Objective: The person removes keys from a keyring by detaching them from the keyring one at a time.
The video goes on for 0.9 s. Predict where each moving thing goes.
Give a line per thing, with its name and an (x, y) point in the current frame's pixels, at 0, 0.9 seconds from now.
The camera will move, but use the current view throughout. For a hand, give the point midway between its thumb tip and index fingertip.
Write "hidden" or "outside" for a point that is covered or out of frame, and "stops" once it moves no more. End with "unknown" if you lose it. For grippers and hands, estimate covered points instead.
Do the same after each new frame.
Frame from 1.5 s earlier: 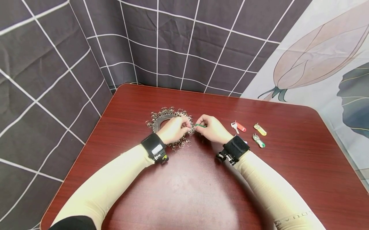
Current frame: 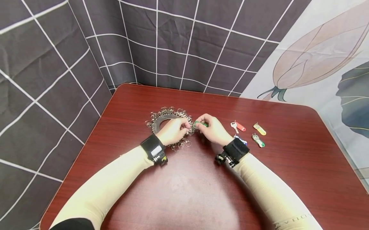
key with green tag: (201, 124) (222, 127)
right hand: (199, 124) (226, 126)

